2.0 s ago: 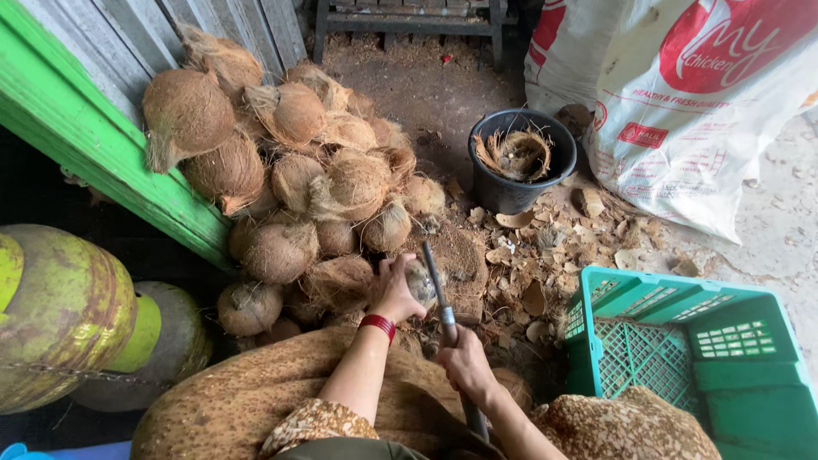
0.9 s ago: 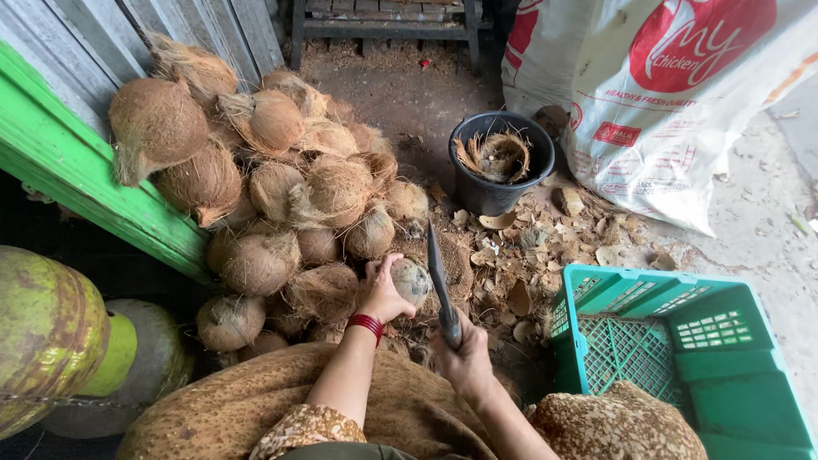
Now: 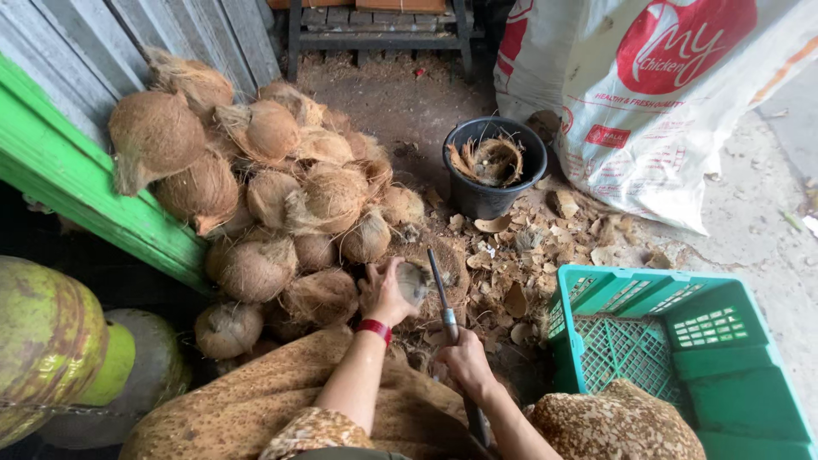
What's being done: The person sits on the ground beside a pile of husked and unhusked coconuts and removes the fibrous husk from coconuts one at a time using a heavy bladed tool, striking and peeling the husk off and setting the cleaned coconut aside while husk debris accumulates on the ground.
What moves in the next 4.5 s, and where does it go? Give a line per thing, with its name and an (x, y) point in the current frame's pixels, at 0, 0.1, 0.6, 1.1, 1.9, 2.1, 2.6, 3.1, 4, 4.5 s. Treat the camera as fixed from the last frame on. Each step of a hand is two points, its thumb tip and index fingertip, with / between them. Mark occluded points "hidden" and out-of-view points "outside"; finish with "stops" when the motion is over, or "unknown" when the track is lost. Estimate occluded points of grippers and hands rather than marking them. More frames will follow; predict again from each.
small dehusked coconut: (409, 282) (407, 283) (402, 284) (404, 287) (397, 286) (402, 285) (409, 290) (389, 278) (403, 279) (409, 285)
machete with dark handle: (449, 317) (458, 303) (462, 289) (435, 308) (444, 319) (452, 294) (436, 315) (455, 315) (442, 308) (454, 314)
left hand: (421, 312)/(402, 255) (416, 311)/(400, 257) (405, 319)/(397, 259) (405, 322)/(399, 263) (401, 321)/(390, 263) (405, 321)/(396, 263) (419, 315)/(398, 258) (416, 299)/(383, 253) (417, 306)/(400, 256) (417, 313)/(403, 261)
right hand: (438, 352)/(437, 340) (441, 344)/(450, 339) (441, 333)/(449, 331) (427, 341)/(433, 341) (434, 354)/(438, 353) (430, 332)/(443, 335) (430, 352)/(436, 348) (440, 344)/(446, 346) (430, 340)/(441, 338) (447, 347)/(449, 342)

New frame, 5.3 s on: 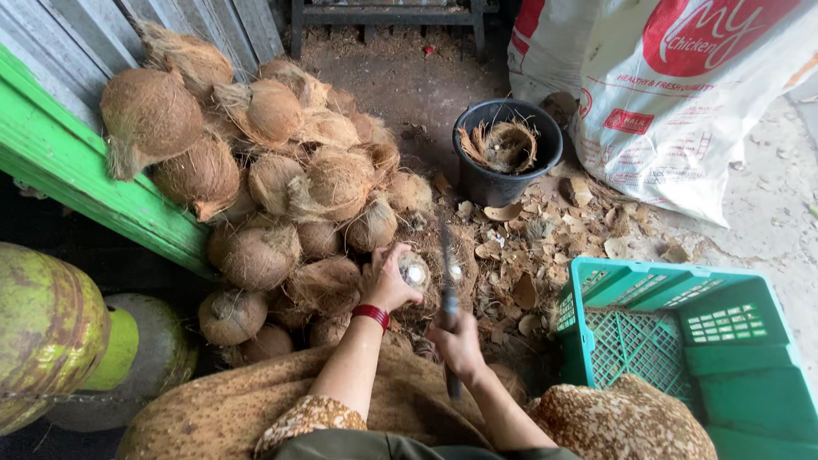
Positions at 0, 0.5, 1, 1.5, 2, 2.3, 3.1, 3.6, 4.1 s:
machete with dark handle: (449, 300) (460, 306) (458, 294) (438, 307) (438, 304) (458, 293) (448, 305) (439, 316) (448, 306)
left hand: (420, 300)/(407, 248) (421, 303)/(405, 246) (421, 300)/(404, 244) (418, 298)/(405, 246) (418, 299)/(406, 247) (418, 296)/(405, 248) (423, 298)/(413, 244) (410, 306)/(386, 252) (426, 305)/(411, 254)
right hand: (432, 330)/(439, 325) (440, 333)/(441, 328) (438, 311)/(442, 315) (431, 343)/(430, 335) (423, 339)/(433, 339) (435, 326)/(443, 326) (428, 336)/(436, 335) (428, 353)/(438, 345) (434, 341)/(441, 340)

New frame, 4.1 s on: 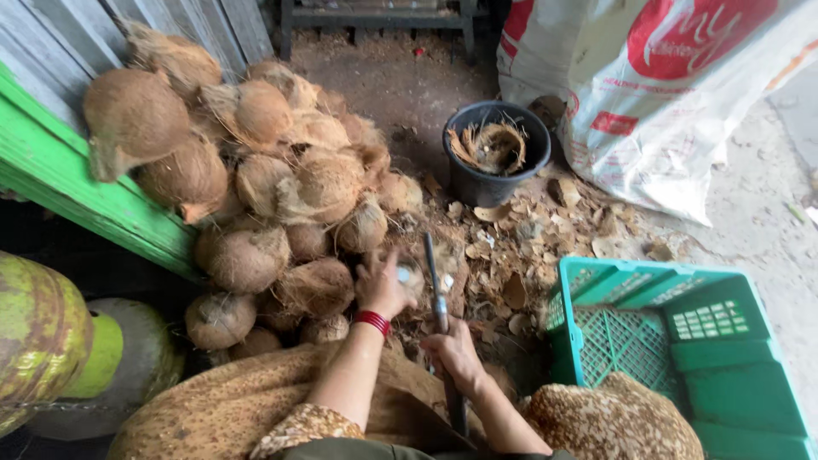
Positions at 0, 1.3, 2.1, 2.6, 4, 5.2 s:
small dehusked coconut: (405, 277) (406, 276) (402, 273) (421, 271) (405, 277) (402, 275)
machete with dark handle: (440, 305) (450, 302) (452, 286) (458, 290) (452, 284) (458, 277)
left hand: (417, 305)/(402, 254) (416, 303)/(400, 255) (418, 302)/(397, 243) (430, 294)/(426, 240) (415, 302)/(400, 251) (410, 299)/(396, 248)
right hand: (426, 340)/(433, 340) (435, 324)/(438, 326) (439, 323)/(446, 321) (439, 325)/(447, 321) (432, 325)/(440, 322) (432, 318)/(443, 320)

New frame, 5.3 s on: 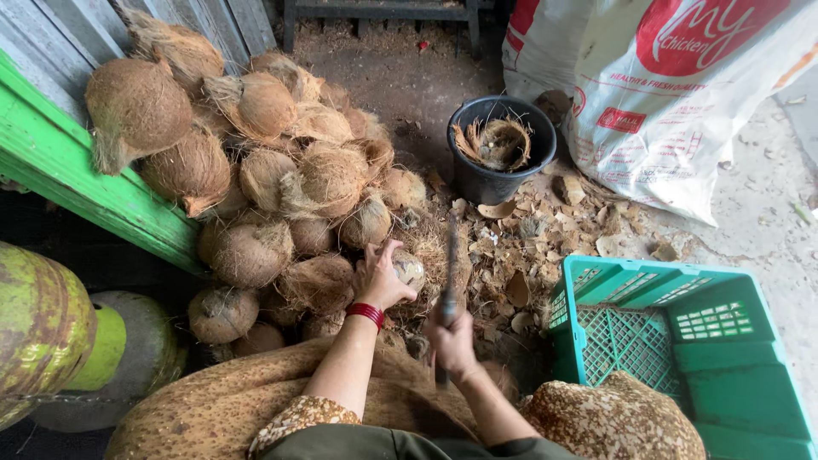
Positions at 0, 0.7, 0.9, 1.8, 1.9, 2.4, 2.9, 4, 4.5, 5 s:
small dehusked coconut: (406, 271) (403, 268) (397, 271) (410, 271) (403, 272) (411, 274) (410, 273) (410, 278) (387, 276) (397, 279)
machete with dark handle: (447, 300) (437, 300) (435, 304) (437, 300) (453, 303) (453, 298) (457, 283) (439, 296) (443, 311) (439, 278)
left hand: (412, 296)/(400, 240) (414, 297)/(397, 239) (412, 294)/(390, 244) (418, 293)/(393, 242) (418, 292)/(391, 243) (422, 299)/(403, 244) (420, 299)/(398, 241) (420, 295)/(405, 243) (405, 301)/(374, 238) (403, 310)/(391, 248)
right hand: (435, 317)/(439, 323) (425, 326)/(432, 325) (418, 337)/(430, 333) (434, 334)/(436, 327) (434, 337)/(431, 323) (434, 337)/(430, 325) (438, 304)/(444, 304) (426, 339)/(433, 331) (429, 348)/(438, 348) (421, 316)/(436, 318)

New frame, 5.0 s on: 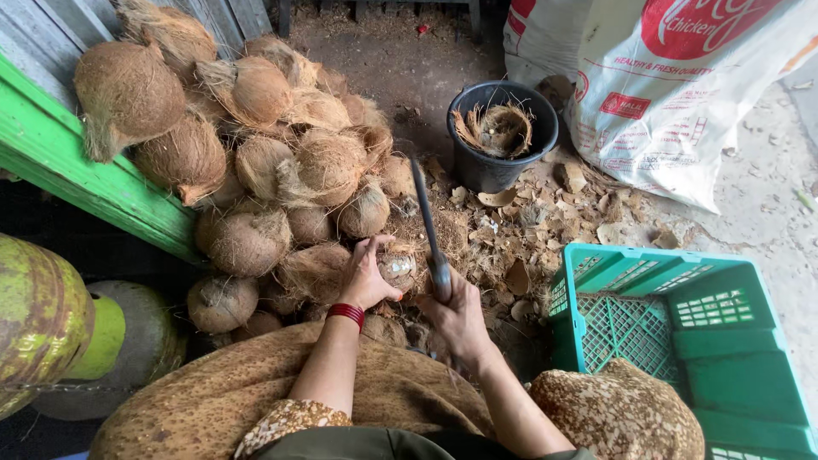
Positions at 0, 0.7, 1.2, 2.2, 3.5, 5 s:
machete with dark handle: (438, 266) (446, 269) (425, 274) (456, 294) (442, 264) (439, 298)
left hand: (403, 298)/(390, 237) (414, 290)/(389, 236) (413, 291)/(396, 240) (412, 293)/(392, 237) (411, 278)/(378, 225) (415, 286)/(362, 246)
right hand: (421, 304)/(435, 306) (424, 299)/(437, 301) (417, 316)/(420, 303) (435, 324)/(443, 327) (423, 306)/(432, 305) (426, 340)/(436, 334)

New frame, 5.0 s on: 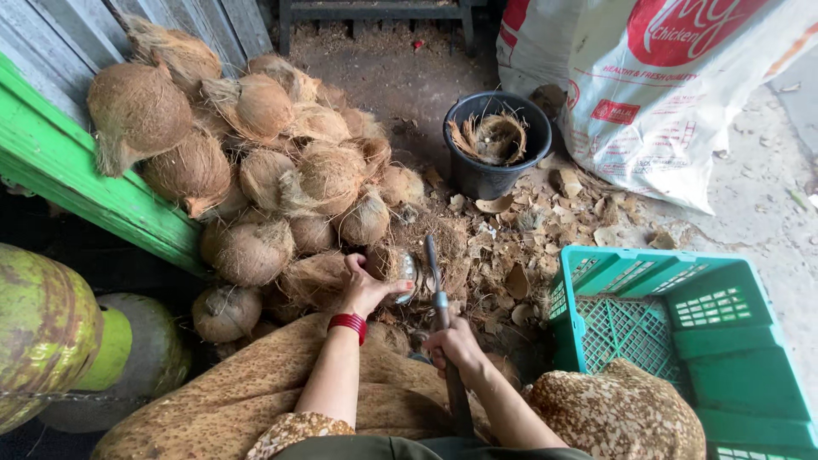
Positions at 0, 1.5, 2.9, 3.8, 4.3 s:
small dehusked coconut: (391, 271) (410, 265) (391, 275) (392, 266) (399, 269)
machete with dark handle: (440, 300) (465, 287) (422, 309) (441, 300) (442, 297)
left hand: (415, 289)/(363, 251) (422, 296)/(410, 239) (413, 300)/(374, 250) (415, 290)/(385, 240) (412, 297)/(400, 240)
right hand: (428, 342)/(437, 336) (442, 319)/(448, 319) (420, 349)/(429, 337) (431, 336)/(441, 328) (430, 337)/(440, 337)

